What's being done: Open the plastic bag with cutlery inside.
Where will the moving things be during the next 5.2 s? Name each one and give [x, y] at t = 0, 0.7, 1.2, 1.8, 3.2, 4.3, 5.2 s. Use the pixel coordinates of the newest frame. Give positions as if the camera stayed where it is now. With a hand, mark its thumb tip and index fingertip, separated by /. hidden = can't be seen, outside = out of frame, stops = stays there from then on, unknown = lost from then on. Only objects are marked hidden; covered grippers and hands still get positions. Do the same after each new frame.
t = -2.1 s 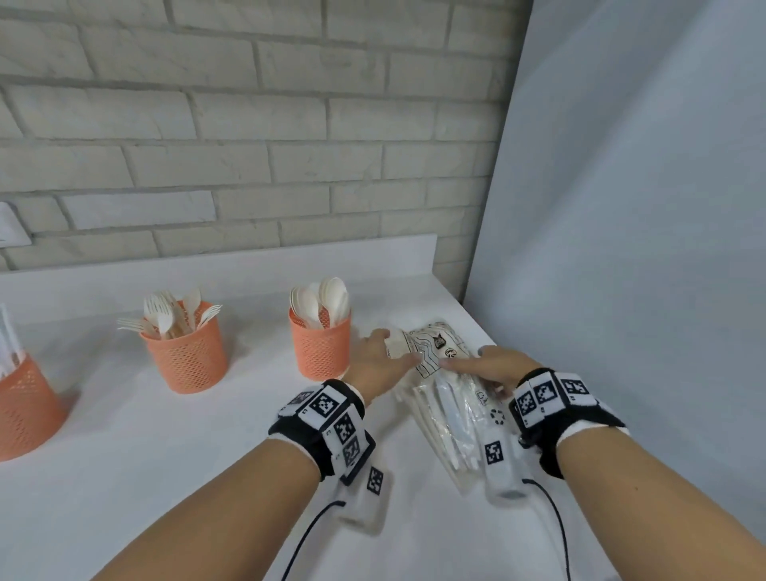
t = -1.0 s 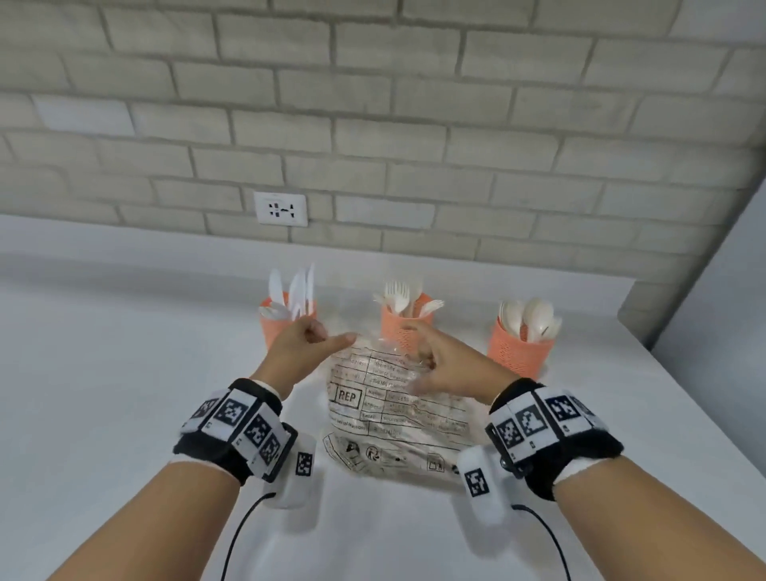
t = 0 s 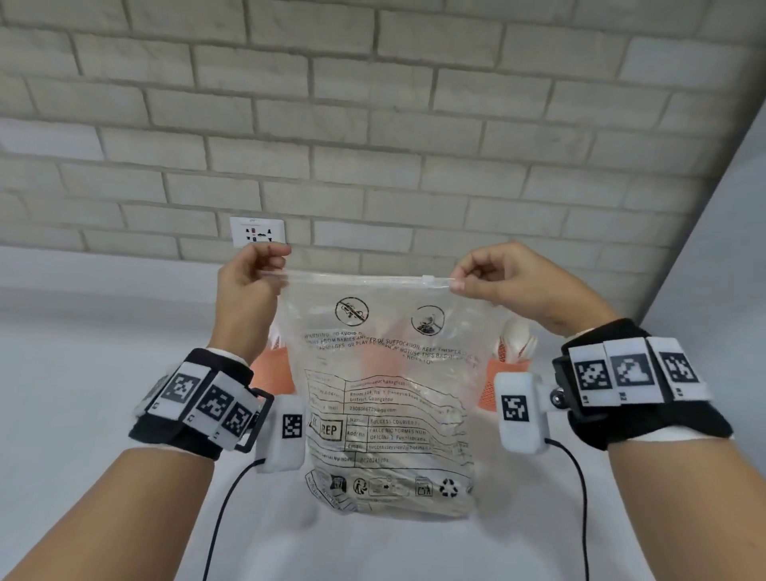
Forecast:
clear printed plastic bag: [385, 398] [408, 390] [400, 406] [398, 419] [385, 448] [366, 417] [363, 423]
left hand: [278, 285]/[289, 251] [426, 252]/[423, 255] [295, 283]/[293, 287] [306, 298]/[328, 319] [328, 400]/[324, 383] [311, 400]/[340, 391] [313, 390]/[326, 363]
right hand: [446, 291]/[451, 290] [448, 245]/[449, 253] [478, 283]/[478, 291] [409, 317]/[425, 339] [434, 423]/[436, 425] [385, 413]/[376, 416] [407, 428]/[364, 370]

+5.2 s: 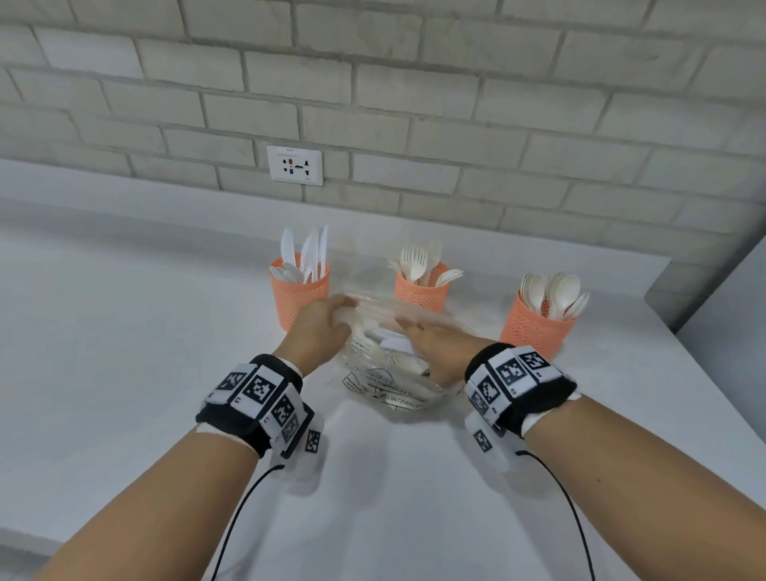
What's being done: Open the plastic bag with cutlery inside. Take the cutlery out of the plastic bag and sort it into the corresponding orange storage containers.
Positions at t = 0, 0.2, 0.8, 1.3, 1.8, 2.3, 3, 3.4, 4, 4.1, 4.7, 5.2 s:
clear printed plastic bag: [390, 363] [394, 368] [403, 387] [403, 384] [394, 396] [397, 391] [403, 403] [404, 384] [332, 365] stops
bunch of mixed white cutlery: hidden [390, 343] [387, 351] [390, 344] [385, 354] [397, 333] [433, 289] [470, 254] [402, 279] [390, 281] [362, 274] [308, 255]
few white plastic knives: hidden hidden hidden hidden hidden hidden hidden hidden hidden hidden [390, 233] [373, 235]
left hand: [342, 325]/[357, 300] [343, 335]/[365, 297] [361, 363]/[366, 306] [342, 322]/[355, 312] [349, 342]/[360, 351] [355, 332]/[367, 318] [431, 384]/[412, 310] [391, 378]/[389, 345] [422, 316]/[431, 289] [413, 307]/[416, 297] [390, 293]/[395, 284] [338, 252]/[339, 256]
right hand: [434, 373]/[396, 311] [427, 376]/[388, 315] [410, 379]/[413, 350] [391, 371]/[388, 332] [379, 377]/[383, 339] [399, 361]/[400, 332] [401, 289]/[415, 276] [448, 234]/[461, 221] [374, 254]/[380, 248] [367, 255]/[375, 257] [375, 249]/[387, 244] [373, 220]/[370, 217]

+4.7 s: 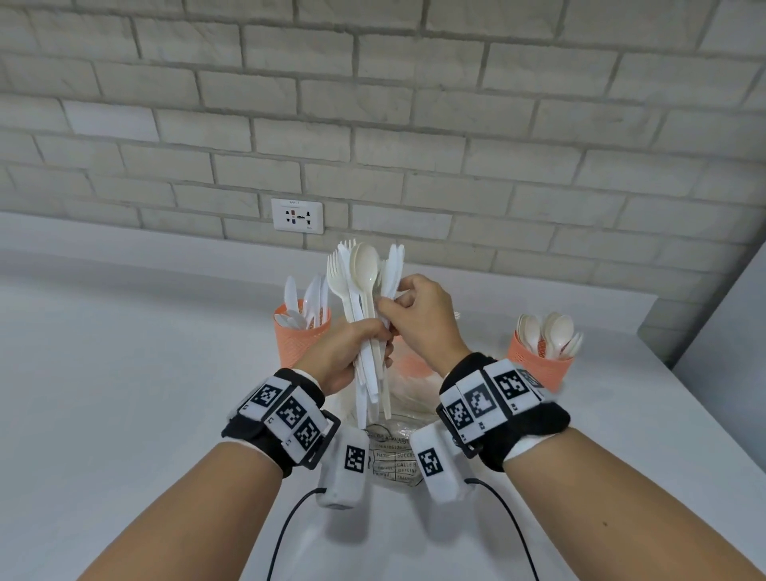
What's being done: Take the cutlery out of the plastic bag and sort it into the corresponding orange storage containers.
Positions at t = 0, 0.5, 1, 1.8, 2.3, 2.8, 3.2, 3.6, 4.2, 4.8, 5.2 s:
bunch of mixed white cutlery: [365, 321] [313, 304] [257, 287] [253, 277] [267, 280] [259, 287] [234, 274] [234, 280] [240, 285] [208, 284] [248, 290]
few white plastic knives: [391, 281] [374, 283] [330, 269] hidden hidden hidden hidden hidden hidden hidden hidden
bunch of white plastic knives: hidden hidden hidden hidden hidden [294, 243] [281, 291] [282, 300] [294, 317] [320, 321] [333, 245]
left hand: [393, 339]/[398, 330] [341, 300]/[343, 303] [289, 293]/[293, 283] [275, 256]/[288, 270] [293, 271]/[308, 285] [293, 289]/[291, 285] [269, 279]/[270, 273] [265, 278]/[264, 275] [273, 281]/[270, 283] [233, 279]/[229, 278] [281, 290]/[282, 280]
right hand: [377, 297]/[388, 292] [375, 269]/[371, 266] [326, 267]/[325, 260] [273, 308]/[279, 297] [287, 284]/[290, 302] [300, 276]/[300, 285] [273, 341]/[288, 318] [290, 332]/[303, 334] [297, 330]/[302, 343] [320, 339]/[317, 340] [321, 260]/[315, 256]

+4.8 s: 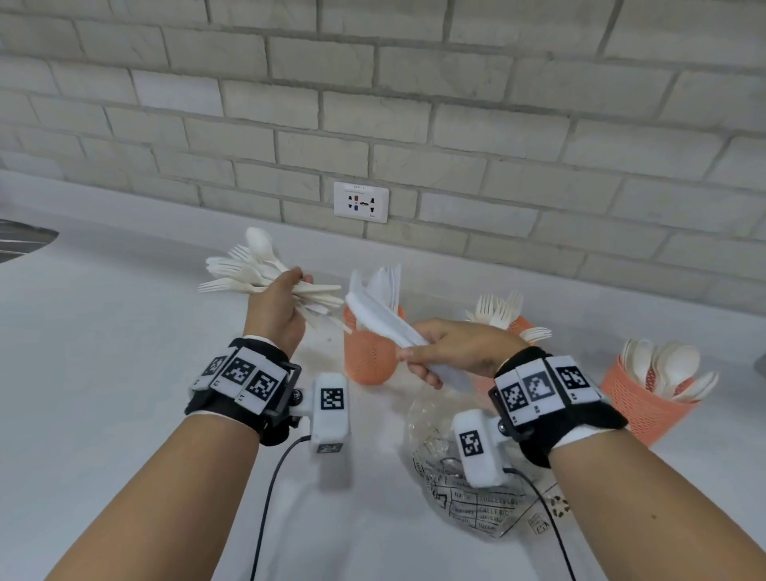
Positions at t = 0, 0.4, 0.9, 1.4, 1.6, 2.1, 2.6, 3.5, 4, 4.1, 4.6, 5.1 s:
bunch of mixed white cutlery: [273, 278] [318, 290] [343, 311] [344, 323] [329, 322] [339, 317] [379, 324] [500, 322] [546, 349] [543, 354] [498, 348] [482, 334]
bunch of white plastic knives: [397, 332] [413, 242] hidden hidden hidden hidden hidden hidden hidden hidden hidden hidden
single white plastic knife: hidden [307, 237] [356, 252] [399, 224] [431, 227] [392, 305] hidden hidden hidden hidden hidden hidden
bunch of white plastic forks: hidden hidden hidden hidden hidden hidden [431, 236] [527, 306] [574, 338] [575, 325] [610, 307] [531, 289]
left hand: [299, 273]/[296, 273] [354, 292]/[356, 281] [382, 330]/[378, 335] [374, 345]/[366, 349] [360, 338]/[356, 343] [371, 325]/[378, 328] [418, 350]/[422, 341] [524, 355]/[506, 325] [575, 381]/[540, 345] [592, 395]/[550, 344] [527, 338]/[536, 332] [513, 344]/[525, 337]
right hand: [395, 353]/[394, 355] [397, 259]/[391, 253] [398, 233]/[398, 218] [414, 184]/[410, 199] [462, 182]/[459, 185] [397, 282]/[387, 273] [432, 218]/[424, 222] [494, 327]/[503, 335] [538, 345]/[576, 366] [559, 328]/[555, 345] [585, 272]/[584, 275] [503, 292]/[508, 280]

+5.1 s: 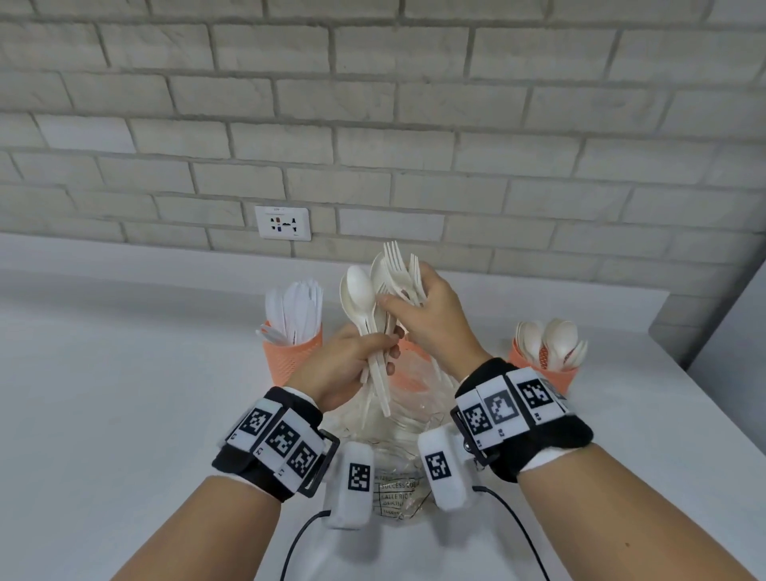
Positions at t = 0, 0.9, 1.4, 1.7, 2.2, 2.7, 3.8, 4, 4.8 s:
bunch of mixed white cutlery: [369, 333] [354, 311] [352, 299] [356, 301] [365, 299] [439, 282] [541, 338] [536, 337] hidden
bunch of white plastic forks: [405, 287] [439, 275] [452, 262] [436, 281] [411, 317] hidden hidden hidden hidden
left hand: [396, 339]/[406, 330] [375, 315]/[385, 309] [372, 295]/[385, 297] [377, 302]/[387, 298] [388, 304]/[398, 307] [446, 324]/[443, 300] [569, 373]/[530, 330] [571, 374]/[527, 330] [382, 442]/[361, 451]
right hand: [380, 293]/[385, 281] [443, 274]/[438, 265] [439, 242]/[432, 243] [425, 265]/[423, 264] [411, 277]/[402, 288] [413, 287]/[415, 287] [543, 319]/[541, 311] [528, 327]/[542, 303] [411, 447]/[404, 409]

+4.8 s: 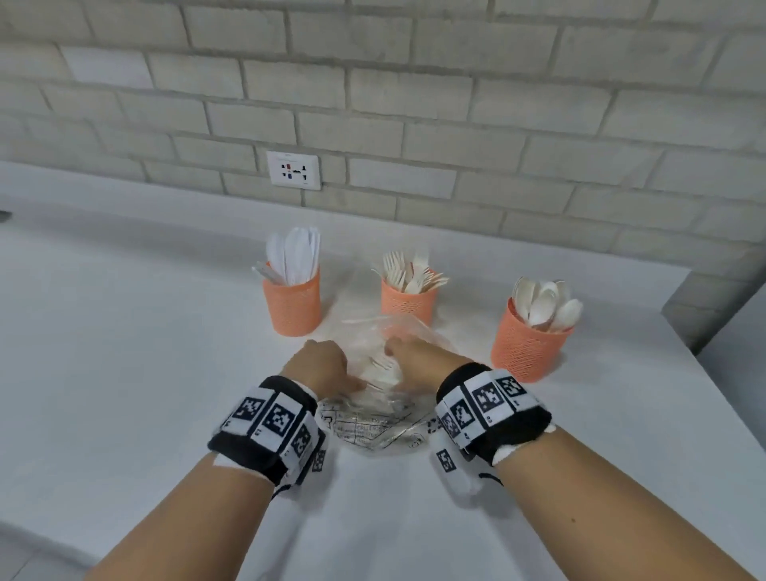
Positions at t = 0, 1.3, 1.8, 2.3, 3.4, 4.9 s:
clear printed plastic bag: [379, 393] [374, 398] [373, 397] [373, 388] [364, 401] [364, 401]
bunch of mixed white cutlery: hidden [376, 365] [371, 367] [378, 346] [372, 292] [307, 260]
left hand: [362, 380]/[339, 385] [326, 346]/[350, 310] [316, 330]/[326, 331] [302, 329]/[330, 334] [391, 325]/[401, 289] [318, 250]/[339, 254]
right hand: [389, 388]/[388, 354] [363, 399]/[386, 359] [357, 392]/[360, 346] [372, 378]/[369, 328] [347, 283]/[355, 267] [321, 274]/[324, 275]

